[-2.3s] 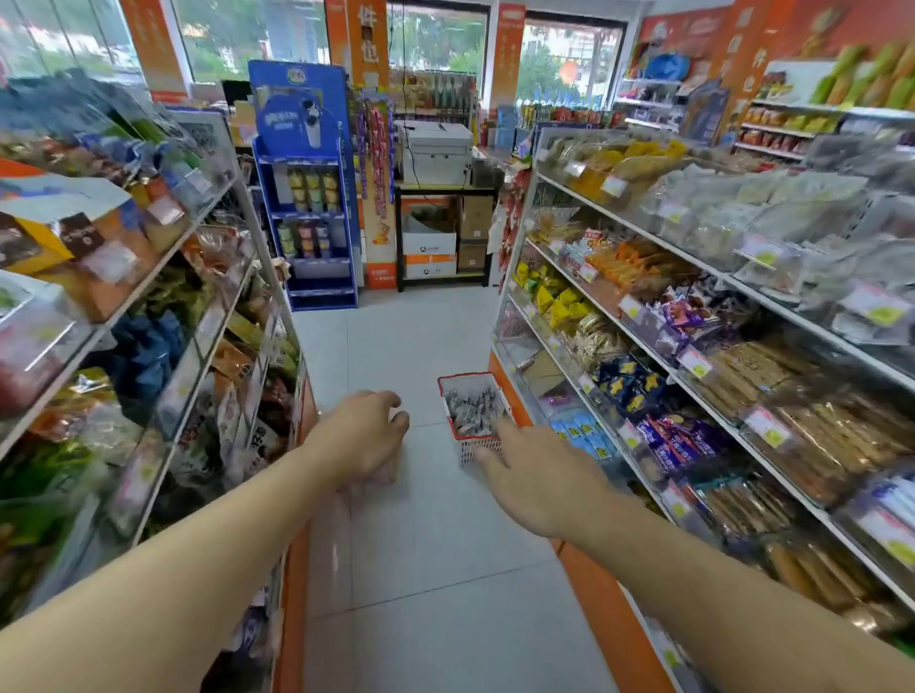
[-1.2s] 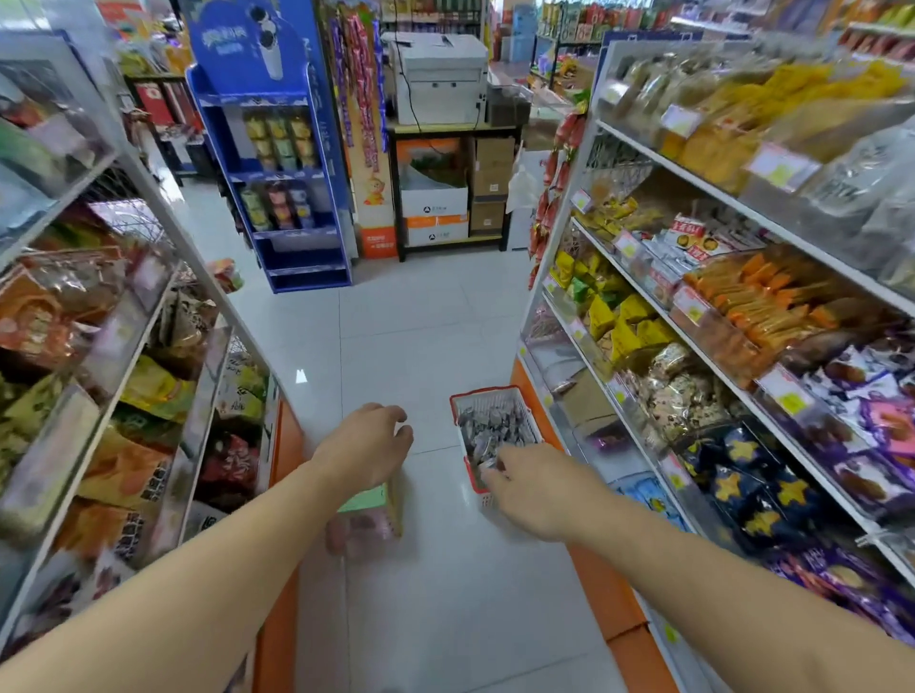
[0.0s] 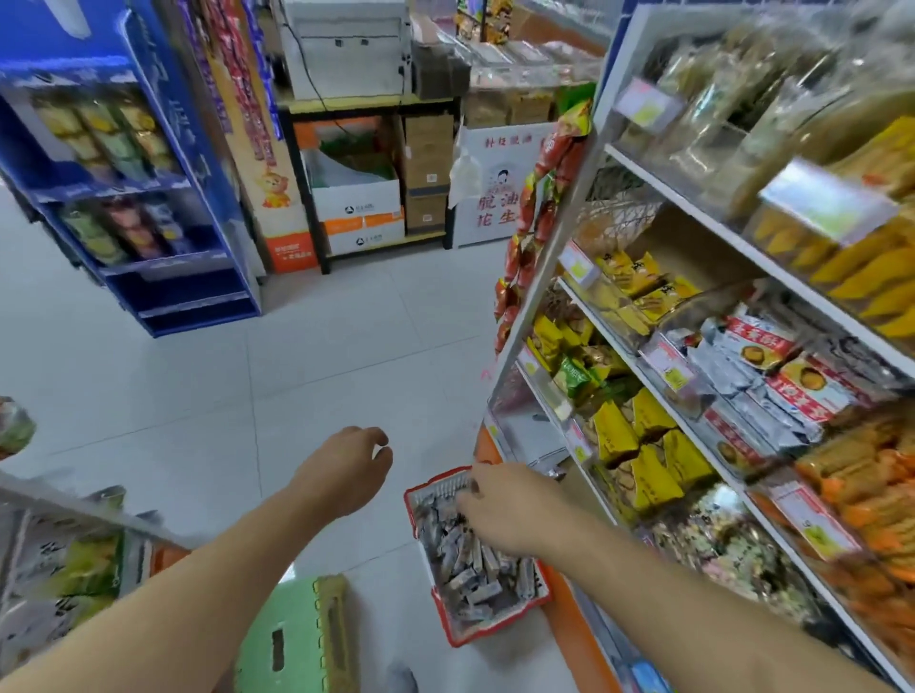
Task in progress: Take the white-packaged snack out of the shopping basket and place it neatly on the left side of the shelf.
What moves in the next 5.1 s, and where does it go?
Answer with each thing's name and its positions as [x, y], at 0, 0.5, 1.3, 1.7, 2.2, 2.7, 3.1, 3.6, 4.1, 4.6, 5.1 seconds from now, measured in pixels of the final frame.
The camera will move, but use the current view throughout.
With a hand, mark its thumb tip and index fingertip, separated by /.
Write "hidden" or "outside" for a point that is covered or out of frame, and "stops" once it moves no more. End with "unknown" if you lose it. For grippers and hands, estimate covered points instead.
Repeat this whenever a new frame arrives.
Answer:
white wrapped snack bar: hidden hidden hidden hidden hidden hidden [479, 485] [481, 480] [485, 472] [495, 461] [514, 441]
left hand: [386, 443]/[384, 437] [494, 365]/[491, 370] [501, 423]/[508, 430] [480, 500]/[478, 504] [471, 514]/[466, 514] [448, 499]/[455, 493] [464, 478]/[479, 458] [470, 470]/[477, 458] [479, 456]/[480, 468] [484, 467]/[491, 461] [503, 438]/[511, 435]
right hand: [463, 493]/[477, 503] [537, 389]/[548, 403] [516, 443]/[512, 455] [483, 529]/[485, 535] [470, 545]/[469, 554] [451, 550]/[453, 550] [478, 487]/[494, 483] [479, 483]/[487, 482] [484, 484]/[492, 472] [495, 469]/[510, 461] [515, 441]/[525, 444]

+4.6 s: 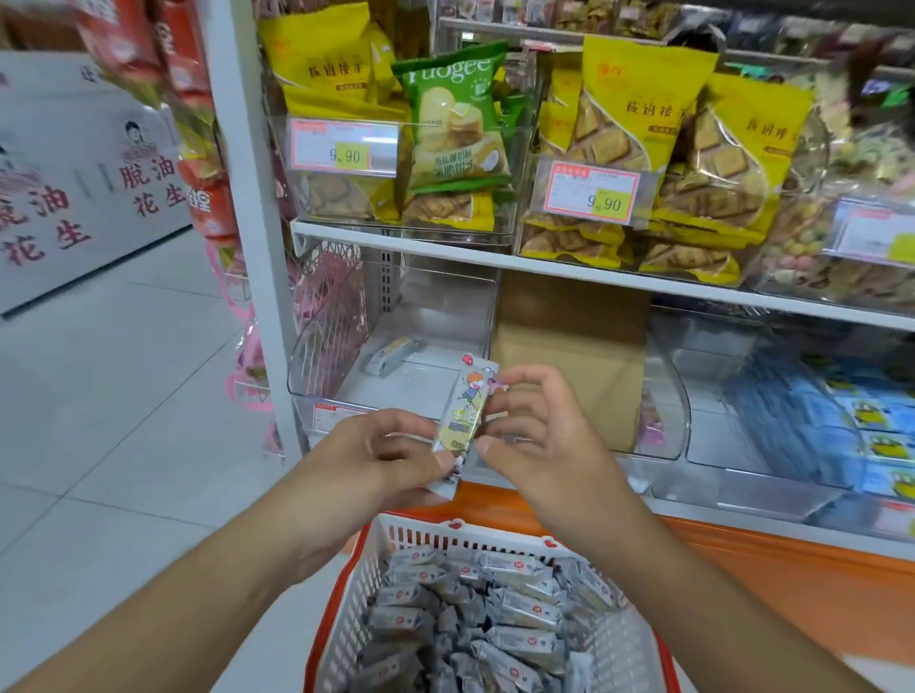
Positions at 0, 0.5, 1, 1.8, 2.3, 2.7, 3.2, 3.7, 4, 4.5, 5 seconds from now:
white wrapped snack bar: [392, 354] [392, 354] [392, 354] [379, 350] [387, 328] [376, 335] [373, 328] [360, 343] stops
white wrapped snack bar: [463, 419] [440, 363] [405, 362] [390, 359] [378, 356] [378, 356] [378, 356] [384, 357] [387, 350] [363, 342] [369, 340]
left hand: [451, 461]/[443, 443] [409, 384]/[413, 373] [359, 379]/[370, 365] [349, 373]/[356, 359] [348, 363]/[358, 350] [370, 372]/[366, 327] [318, 372]/[339, 336] [319, 370]/[338, 346] [312, 375]/[334, 350] [318, 379]/[339, 349] [323, 383]/[344, 352]
right hand: [476, 439]/[496, 381] [436, 369]/[459, 355] [408, 367]/[414, 363] [363, 352]/[372, 340] [375, 334]/[396, 319] [378, 350]/[376, 335] [365, 335]/[378, 323] [411, 353]/[425, 327] [387, 375]/[403, 341] [343, 352]/[361, 337] [354, 352]/[370, 327]

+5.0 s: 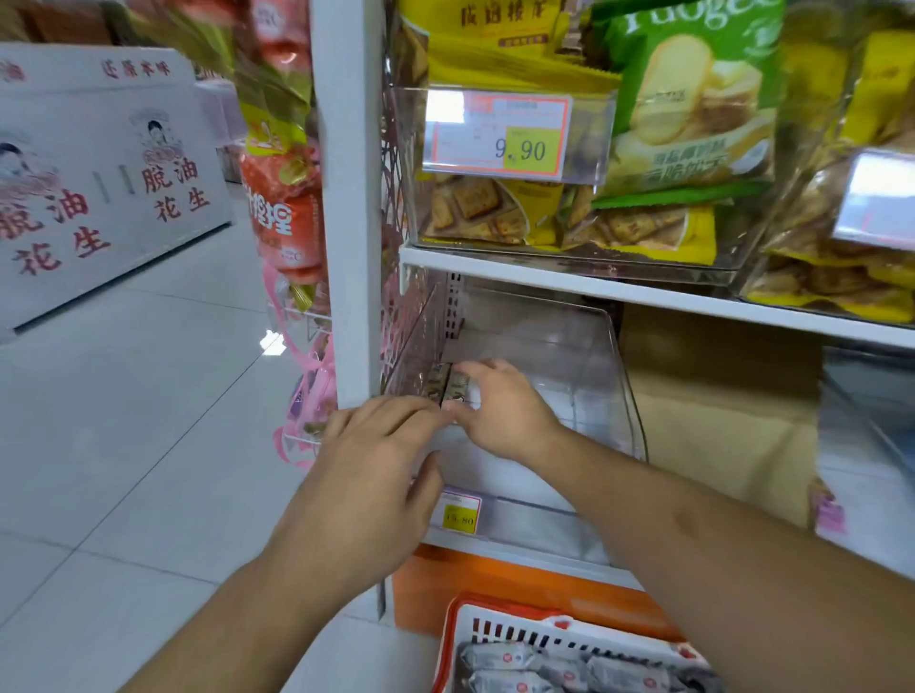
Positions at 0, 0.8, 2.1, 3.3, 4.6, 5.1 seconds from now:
white wrapped snack bar: hidden [629, 689] [638, 590] [475, 396] stops
left hand: [428, 468]/[454, 423] outside/[479, 663] [647, 669]/[613, 602] [448, 477]/[437, 398] outside/[470, 658] outside/[479, 668]
right hand: [441, 406]/[454, 370] outside/[632, 659] [685, 593]/[698, 487] [476, 418]/[481, 366] outside/[674, 684] outside

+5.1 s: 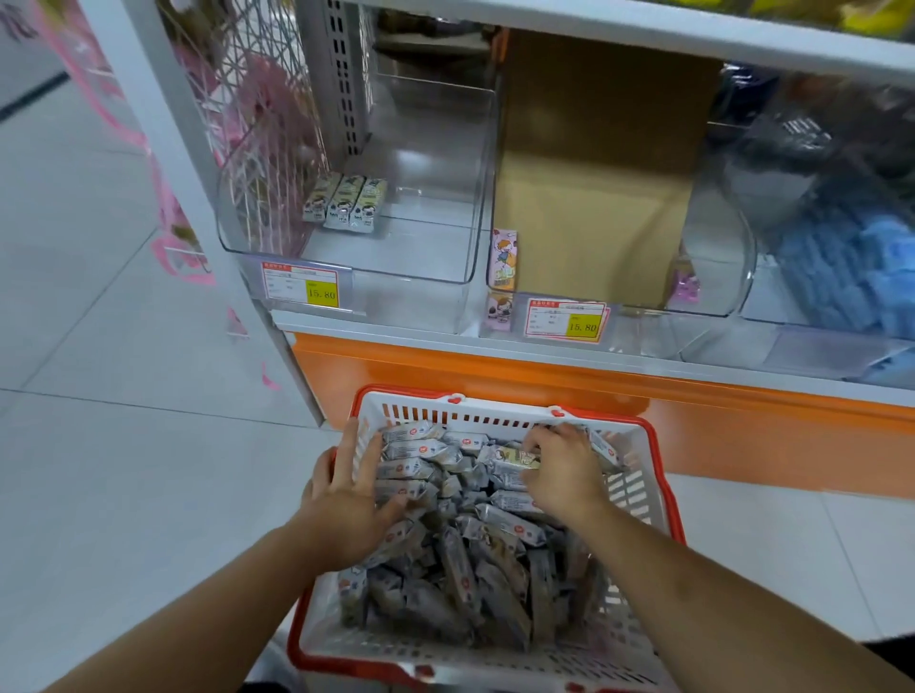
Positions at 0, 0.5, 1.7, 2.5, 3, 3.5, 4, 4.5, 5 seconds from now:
white wrapped snack bar: [512, 457] [449, 428] [405, 213] [391, 207] stops
white wrapped snack bar: hidden hidden hidden hidden hidden [417, 452] [433, 442] [404, 345] [388, 300]
left hand: [409, 494]/[378, 431] [470, 419]/[451, 443] [261, 241]/[292, 207] [292, 243]/[313, 227] [384, 450]/[372, 400] [393, 486]/[361, 428] [391, 442]/[379, 419] [416, 372]/[398, 359] [377, 359]/[359, 220]
right hand: [527, 476]/[523, 452] [480, 426]/[441, 343] [368, 222]/[403, 153] [353, 195]/[373, 119] [470, 433]/[460, 420] [425, 449]/[438, 445] [449, 427]/[447, 419] [449, 353]/[407, 267] [370, 336]/[364, 214]

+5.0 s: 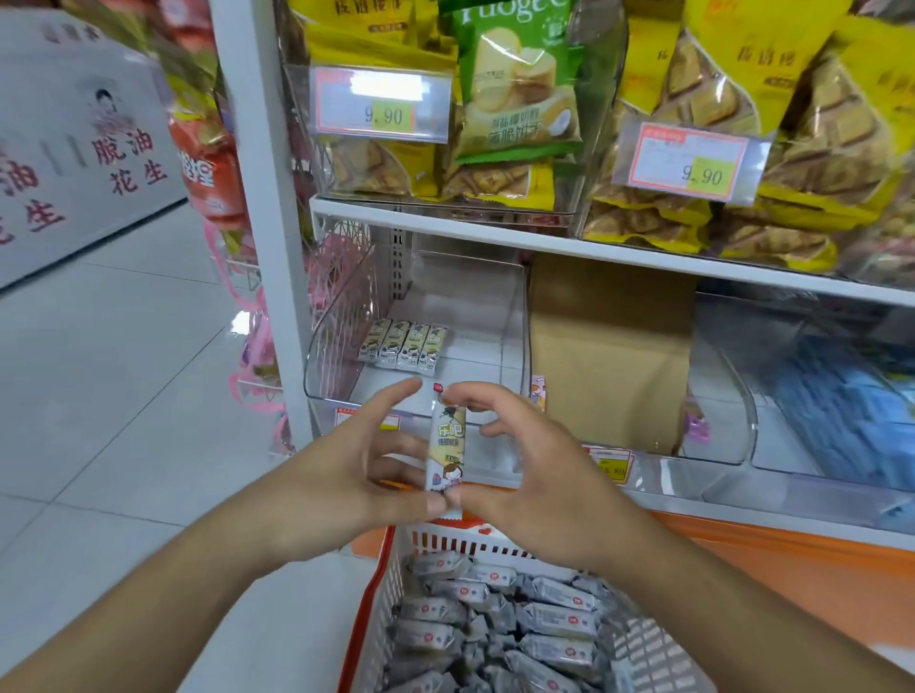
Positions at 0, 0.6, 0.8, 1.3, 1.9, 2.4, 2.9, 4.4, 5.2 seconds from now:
white wrapped snack bar: [448, 449] [442, 340] [446, 350] stops
white wrapped snack bar: hidden hidden hidden hidden hidden hidden [428, 608] [466, 475] [469, 354]
left hand: [452, 512]/[434, 388] [455, 380]/[453, 300] [459, 371]/[455, 315] [448, 373]/[458, 324] [453, 350]/[454, 310] [433, 565]/[436, 522] [409, 616]/[379, 559] [473, 538]/[489, 412] [478, 373]/[473, 326]
right hand: [443, 489]/[445, 390] [512, 412]/[518, 333] [512, 417]/[520, 334] [511, 427]/[516, 335] [519, 428]/[520, 338] [520, 559]/[503, 511] [434, 612]/[436, 580] [523, 446]/[512, 392] [533, 437]/[512, 350]

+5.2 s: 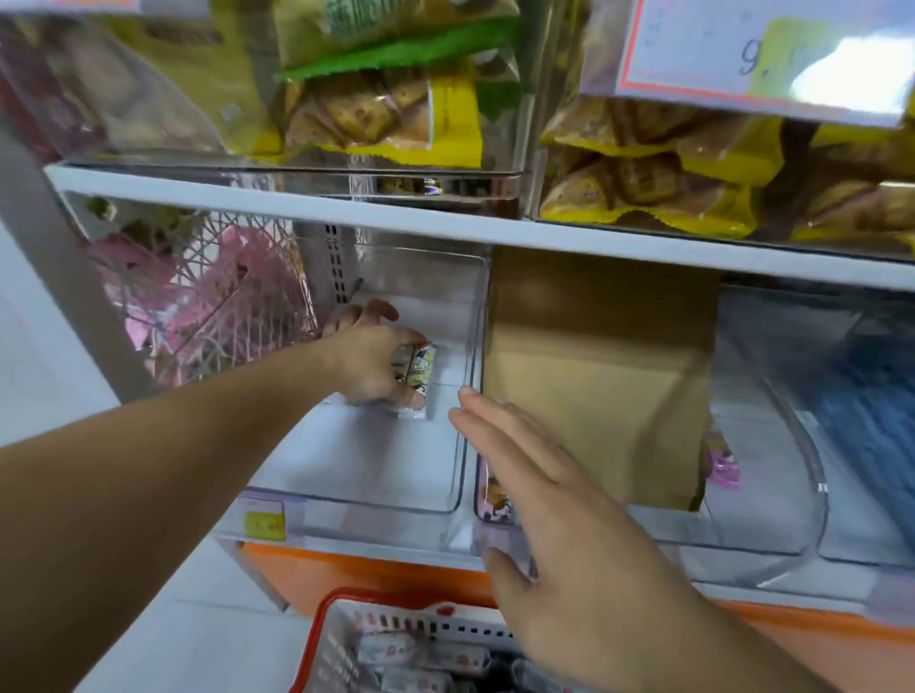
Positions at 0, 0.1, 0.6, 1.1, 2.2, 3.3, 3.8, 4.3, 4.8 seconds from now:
white wrapped snack bar: hidden hidden hidden hidden outside outside [363, 447] [444, 377] [447, 375]
left hand: [426, 406]/[426, 338] [430, 403]/[426, 335] [413, 387]/[412, 330] outside/[362, 678] outside/[291, 683] outside/[417, 591] [381, 536]/[379, 356] [450, 415]/[456, 338] [443, 407]/[436, 329]
right hand: [484, 533]/[441, 402] [483, 536]/[442, 404] [488, 548]/[451, 405] outside/[440, 612] outside [433, 616]/[415, 507] [501, 502]/[472, 390] [485, 517]/[465, 393] [483, 527]/[467, 394]

